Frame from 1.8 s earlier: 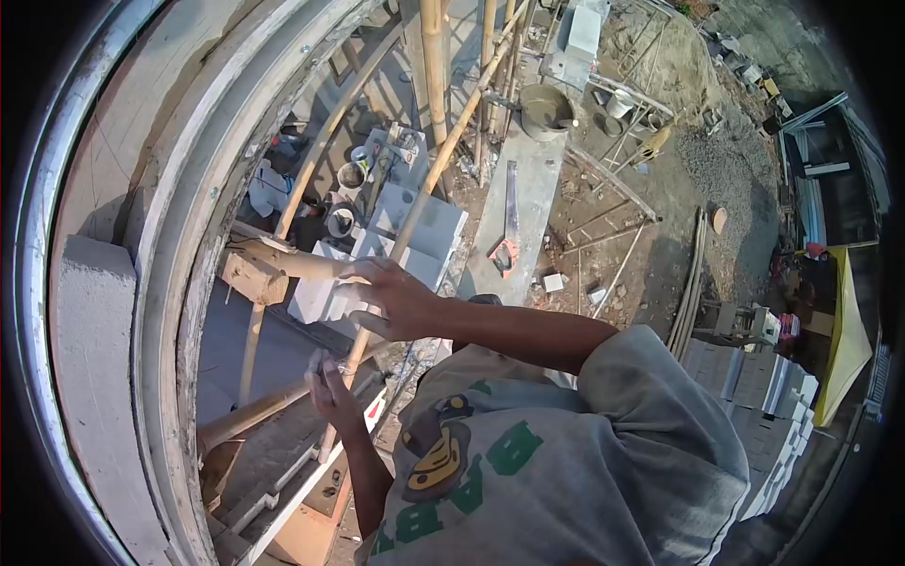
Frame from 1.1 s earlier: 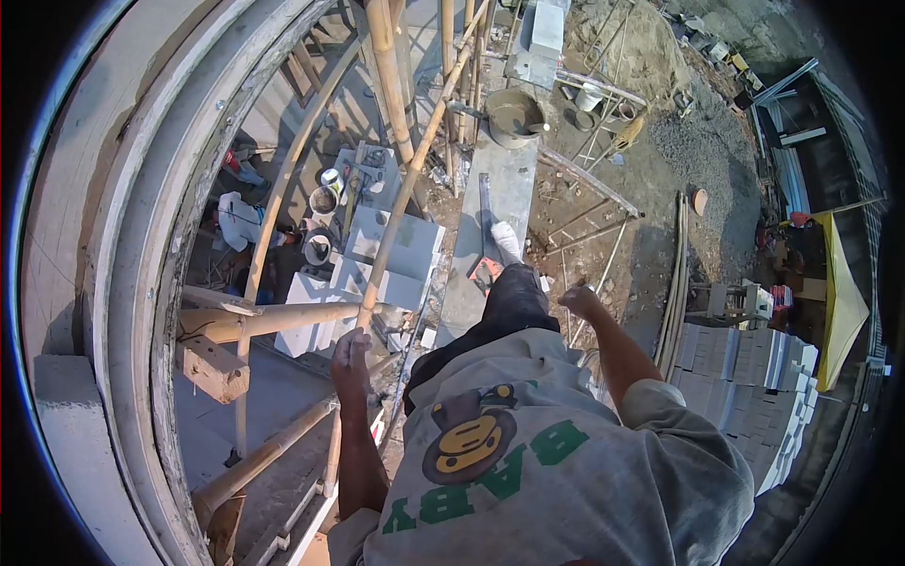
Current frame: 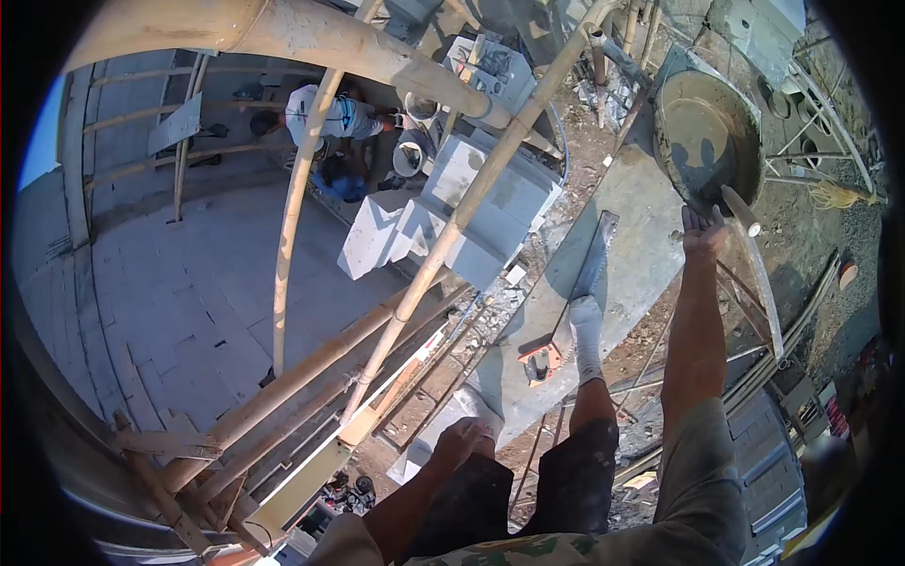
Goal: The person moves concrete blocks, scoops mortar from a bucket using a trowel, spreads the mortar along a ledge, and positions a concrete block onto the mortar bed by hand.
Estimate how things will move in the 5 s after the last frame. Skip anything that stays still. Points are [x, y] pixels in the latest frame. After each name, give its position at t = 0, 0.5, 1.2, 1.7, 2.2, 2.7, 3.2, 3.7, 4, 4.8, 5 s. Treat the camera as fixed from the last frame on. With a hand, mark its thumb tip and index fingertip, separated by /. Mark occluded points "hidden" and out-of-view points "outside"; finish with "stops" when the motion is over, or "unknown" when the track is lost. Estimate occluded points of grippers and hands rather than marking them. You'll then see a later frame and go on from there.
round mortar bucket: [707, 141] [683, 197] [651, 256] [659, 261] [680, 277] [677, 276] [641, 260] stops
wooden-handled trowel: [731, 201] [731, 201] [703, 242] [678, 273] [680, 291] [651, 311] [649, 287] [698, 349] [754, 525] hidden hidden
left hand: [475, 422]/[477, 420] [463, 413]/[468, 414] [590, 238]/[572, 229] [621, 238]/[607, 234] [657, 275]/[635, 265] [646, 271]/[632, 263] [537, 262]/[534, 253] [300, 497]/[299, 464] unknown
right hand: [717, 204]/[703, 202] [681, 262]/[672, 256] [643, 320]/[661, 316] [676, 310]/[687, 308] [680, 328]/[687, 321] [645, 339]/[651, 325] [640, 353]/[649, 338] [662, 407]/[672, 405] [578, 556]/[623, 532] unknown

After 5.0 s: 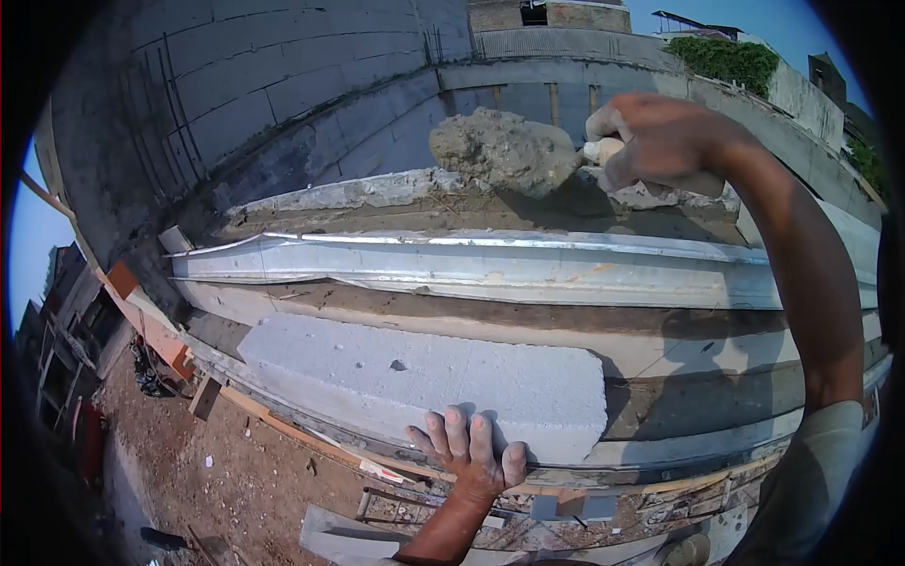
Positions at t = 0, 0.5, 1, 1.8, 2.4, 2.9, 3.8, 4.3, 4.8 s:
wooden-handled trowel: [520, 154] [456, 188] [439, 172] [522, 187] [525, 210] [632, 120] [695, 563] outside outside
right hand: [618, 174]/[615, 149] [539, 189]/[529, 184] [524, 196]/[512, 182] [609, 188]/[598, 180] [582, 209]/[588, 202] [716, 156]/[708, 128] [829, 396]/[839, 376] outside outside

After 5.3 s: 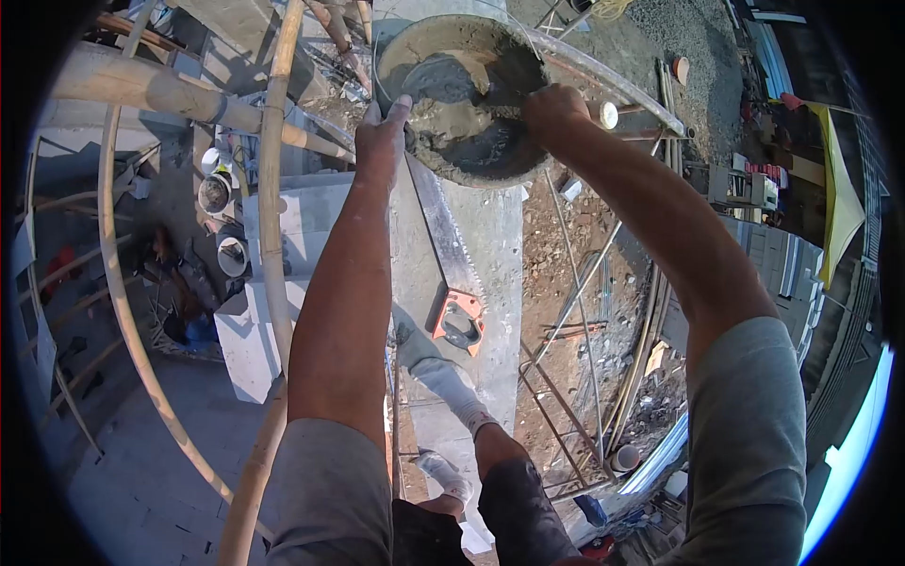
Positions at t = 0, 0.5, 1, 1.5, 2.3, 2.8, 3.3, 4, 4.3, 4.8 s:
round mortar bucket: [464, 99] [511, 143] [503, 142] [443, 109] stops
wooden-handled trowel: [488, 110] [504, 184] [493, 207] [486, 123] hidden hidden hidden hidden hidden hidden
left hand: [406, 97]/[404, 100] [467, 194]/[447, 168] [460, 200]/[443, 178] [387, 214]/[367, 207] unknown
right hand: [539, 129]/[543, 124] [523, 220]/[528, 206] [498, 229]/[502, 217] [514, 201]/[516, 186] unknown

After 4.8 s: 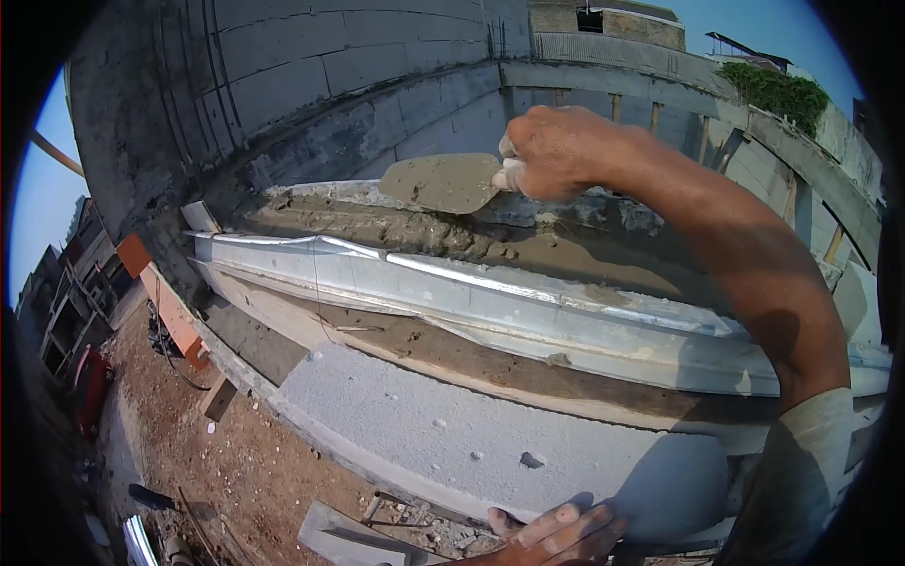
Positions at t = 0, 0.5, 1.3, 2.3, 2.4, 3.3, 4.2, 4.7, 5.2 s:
wooden-handled trowel: [450, 184] [572, 252] [683, 278] [840, 307] [851, 308] outside hidden hidden outside
left hand: [601, 540]/[601, 522] [597, 543]/[599, 527] [583, 537]/[586, 518] [585, 533]/[591, 511] [586, 533]/[590, 511] [635, 540]/[629, 525] unknown
right hand: [502, 185]/[525, 170] [631, 241]/[647, 243] [740, 268]/[752, 267] unknown

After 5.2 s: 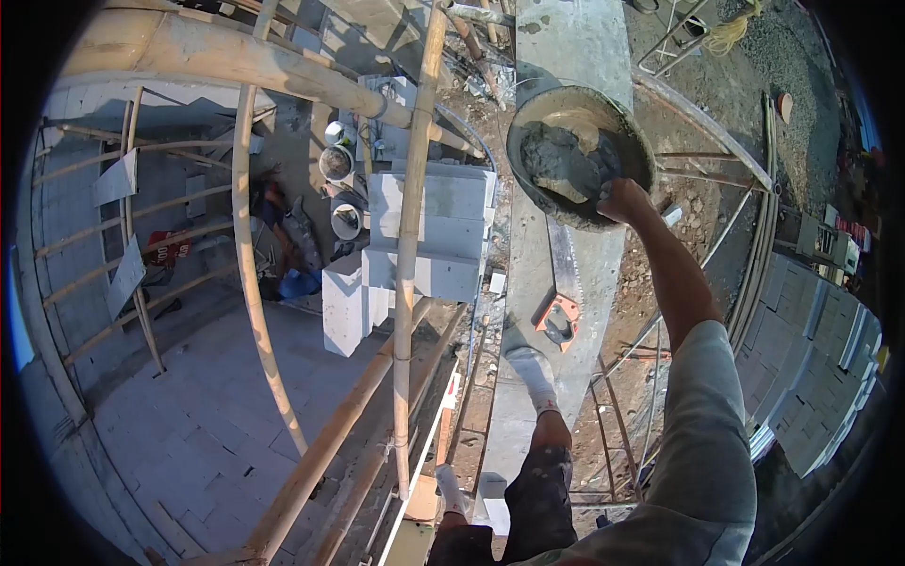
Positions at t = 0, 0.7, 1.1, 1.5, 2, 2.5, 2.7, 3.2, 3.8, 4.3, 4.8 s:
wooden-handled trowel: [585, 173] [627, 182] hidden hidden hidden hidden hidden hidden hidden hidden hidden
right hand: [602, 204]/[604, 196] [696, 253]/[700, 240] unknown

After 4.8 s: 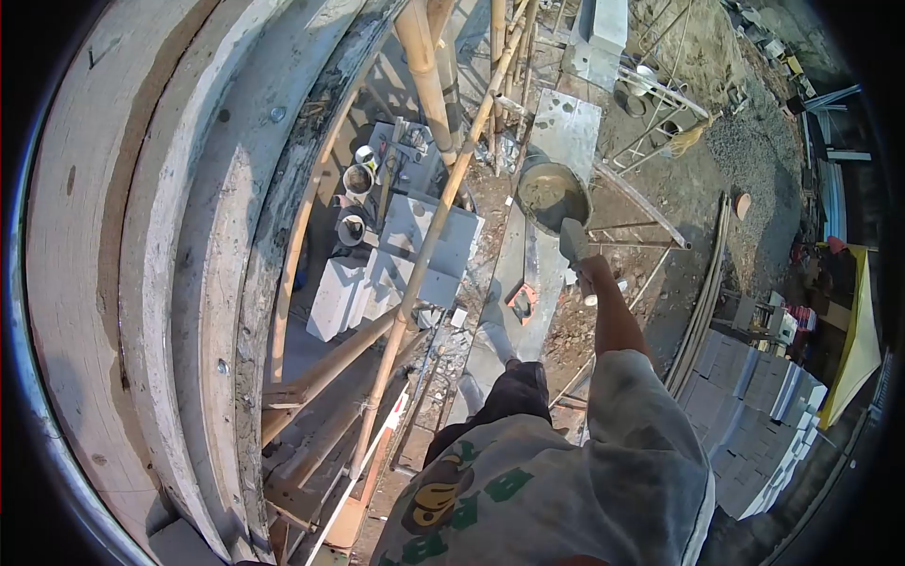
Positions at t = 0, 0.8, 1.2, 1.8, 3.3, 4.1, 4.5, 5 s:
long pale grey concrete block: [181, 545] [181, 545] [207, 534] [197, 530] hidden [53, 415] [54, 406] [59, 422]

